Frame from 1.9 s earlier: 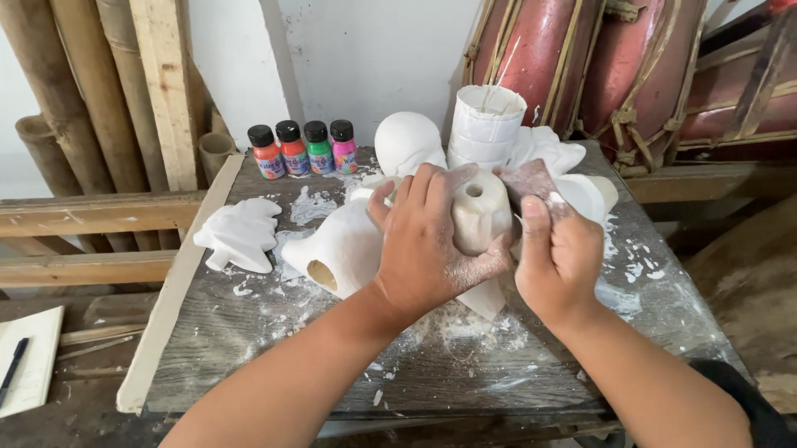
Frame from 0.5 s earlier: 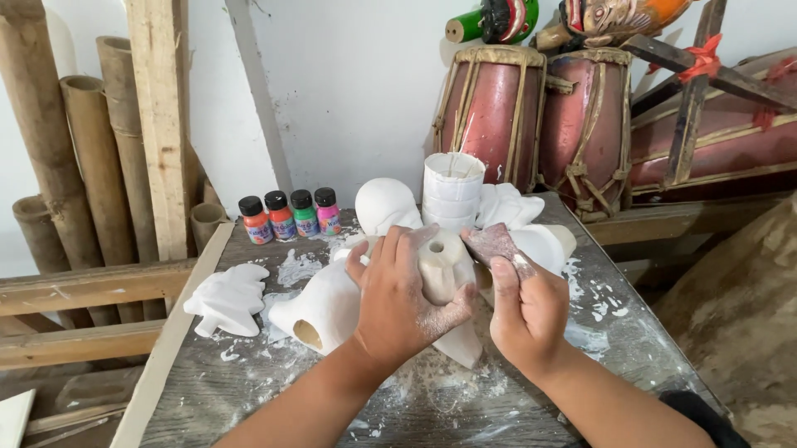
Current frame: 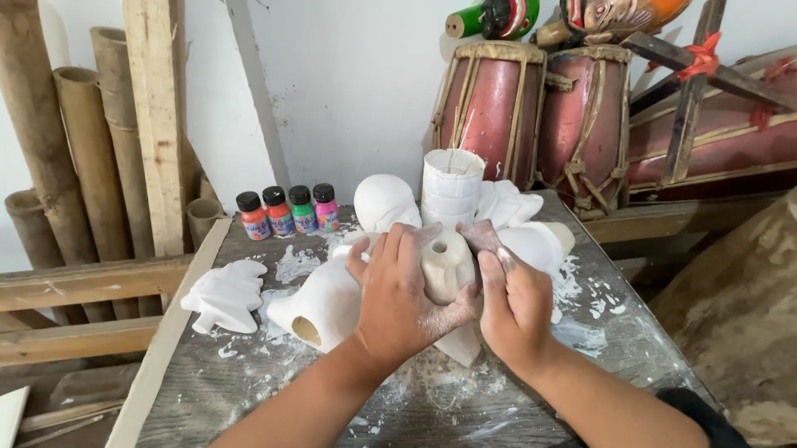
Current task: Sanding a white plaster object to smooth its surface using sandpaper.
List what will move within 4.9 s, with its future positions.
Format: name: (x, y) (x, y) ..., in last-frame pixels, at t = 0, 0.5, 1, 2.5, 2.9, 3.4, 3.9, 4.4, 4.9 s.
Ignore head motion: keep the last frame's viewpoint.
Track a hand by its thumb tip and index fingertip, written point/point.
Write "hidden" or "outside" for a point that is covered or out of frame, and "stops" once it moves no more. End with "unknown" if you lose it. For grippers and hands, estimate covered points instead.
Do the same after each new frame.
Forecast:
right hand: (491, 256)/(483, 292) (504, 255)/(505, 300) (492, 252)/(492, 294) (479, 246)/(487, 281) (492, 246)/(494, 287) (477, 247)/(486, 282) (480, 250)/(482, 278) (499, 258)/(497, 303) (498, 255)/(496, 297)

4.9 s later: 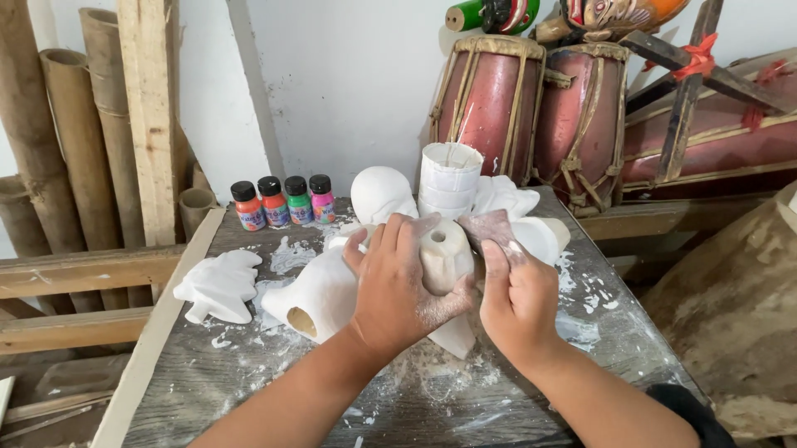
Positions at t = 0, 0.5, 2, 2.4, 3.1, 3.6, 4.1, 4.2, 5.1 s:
reddish-brown piece of sandpaper: (488, 230) (485, 209) (482, 221) (482, 220) (488, 223) (493, 224) (478, 219) (495, 228) (496, 227)
right hand: (495, 247)/(493, 289) (488, 219)/(487, 249) (479, 241)/(478, 277) (476, 238)/(477, 273) (488, 242)/(485, 277) (485, 243)/(481, 283) (470, 220)/(473, 254) (493, 242)/(489, 275) (501, 248)/(497, 290)

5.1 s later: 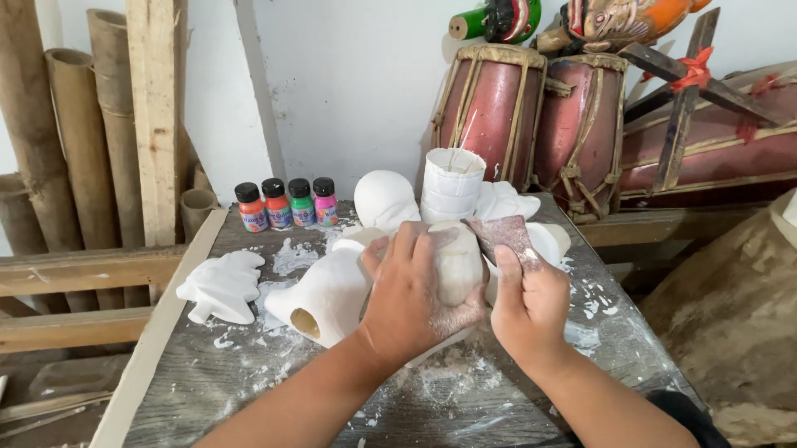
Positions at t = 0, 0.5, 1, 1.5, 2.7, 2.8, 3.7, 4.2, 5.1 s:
reddish-brown piece of sandpaper: (502, 235) (498, 222) (486, 227) (491, 231) (488, 225) (482, 228) (481, 226) (482, 224) (496, 226)
left hand: (474, 297)/(443, 241) (447, 292)/(438, 221) (472, 275)/(427, 216) (474, 282)/(427, 231) (468, 286)/(426, 233) (472, 288)/(429, 233) (470, 287)/(431, 237) (471, 286)/(429, 236) (477, 302)/(434, 235)
right hand: (507, 256)/(503, 298) (504, 236)/(504, 279) (485, 250)/(484, 282) (494, 249)/(488, 283) (493, 242)/(488, 284) (479, 229)/(483, 270) (486, 247)/(493, 279) (478, 231)/(482, 263) (499, 239)/(512, 280)

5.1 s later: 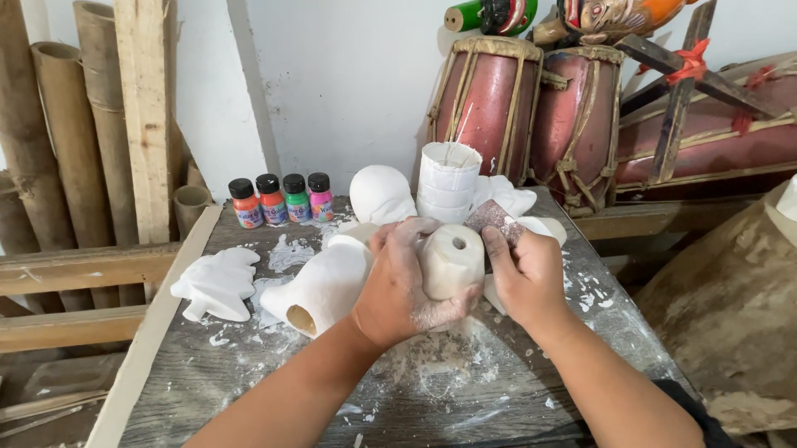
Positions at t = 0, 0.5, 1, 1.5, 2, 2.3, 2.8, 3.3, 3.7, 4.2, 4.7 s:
off-white plaster figure with a small hole: (451, 266) (462, 281) (458, 283) (452, 269) stops
reddish-brown piece of sandpaper: (491, 219) (506, 222) (509, 213) (516, 213) (481, 231) (486, 227) (482, 239) (485, 230) (486, 220) (496, 227) (490, 218)
left hand: (471, 296)/(428, 229) (490, 309)/(439, 242) (473, 290)/(448, 236) (474, 269)/(439, 219) (485, 287)/(433, 220) (491, 290)/(443, 221) (483, 286)/(436, 219) (486, 290)/(439, 220) stops
right hand: (493, 232)/(506, 273) (512, 231)/(527, 278) (522, 219)/(509, 245) (536, 222)/(521, 244) (494, 241)/(479, 260) (487, 230)/(485, 260) (487, 250)/(467, 236) (487, 239)/(487, 267) (492, 236)/(488, 265) (504, 240)/(495, 268) (492, 229)/(480, 244)

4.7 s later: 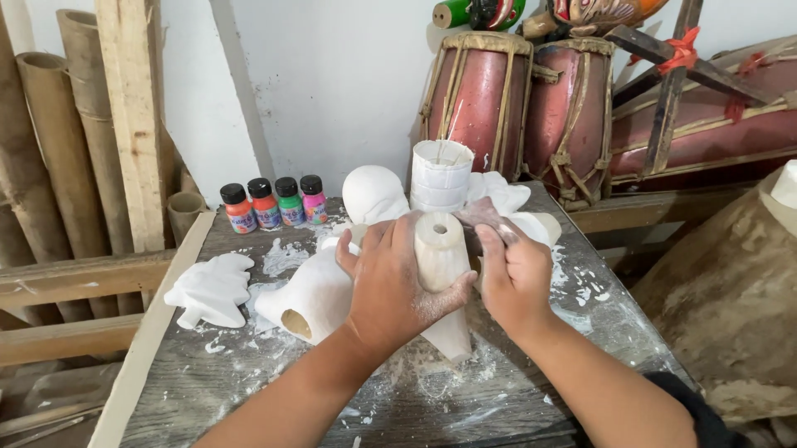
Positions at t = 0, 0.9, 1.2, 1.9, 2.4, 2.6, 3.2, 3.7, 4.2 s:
reddish-brown piece of sandpaper: (483, 217) (489, 218) (490, 219) (484, 218) (485, 228) (486, 227) (475, 222) (464, 219) (474, 215)
right hand: (485, 227)/(474, 243) (500, 234)/(491, 251) (501, 235)/(496, 258) (488, 225)/(497, 257) (491, 240)/(495, 265) (489, 240)/(497, 271) (475, 247)/(502, 283) (466, 237)/(480, 268) (478, 236)/(494, 273)

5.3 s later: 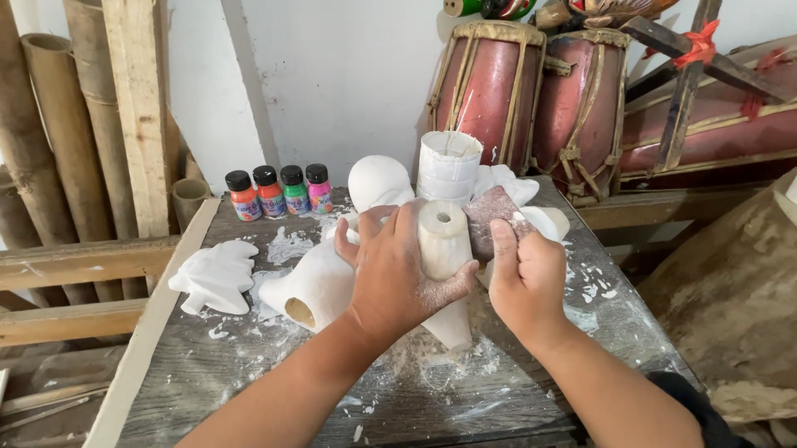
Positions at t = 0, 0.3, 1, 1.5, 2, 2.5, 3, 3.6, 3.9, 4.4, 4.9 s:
reddish-brown piece of sandpaper: (492, 213) (489, 208) (472, 207) (477, 204) (488, 211) (480, 201) (472, 211) (473, 205) (475, 202) (477, 201) (505, 199)
left hand: (476, 275)/(426, 207) (475, 275)/(429, 210) (475, 277)/(428, 208) (478, 275)/(428, 212) (475, 275)/(425, 209) (452, 268)/(423, 205) (451, 240)/(413, 198) (424, 225)/(425, 205) (477, 263)/(433, 202) (487, 279)/(442, 202) (464, 271)/(443, 203)
right hand: (497, 229)/(522, 277) (494, 226)/(517, 274) (475, 223)/(496, 260) (479, 223)/(485, 253) (493, 231)/(515, 282) (491, 205)/(502, 236) (484, 211)/(500, 247) (481, 212)/(496, 248) (484, 213)/(494, 248) (480, 212)/(493, 247) (514, 209)/(487, 196)

